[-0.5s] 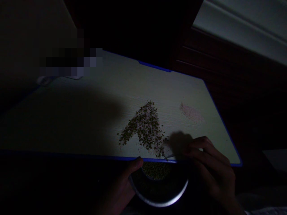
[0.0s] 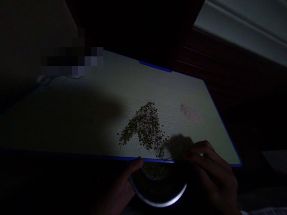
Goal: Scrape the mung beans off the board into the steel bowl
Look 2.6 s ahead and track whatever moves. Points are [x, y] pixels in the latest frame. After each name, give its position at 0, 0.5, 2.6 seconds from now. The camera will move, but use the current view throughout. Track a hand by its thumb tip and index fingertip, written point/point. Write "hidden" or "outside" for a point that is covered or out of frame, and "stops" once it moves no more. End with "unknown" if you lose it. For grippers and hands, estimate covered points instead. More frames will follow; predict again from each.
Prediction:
clear plastic spoon: [173, 159] [182, 134] [178, 140]
right hand: [194, 163]/[184, 160] [201, 147]/[196, 140] [199, 148]/[191, 145]

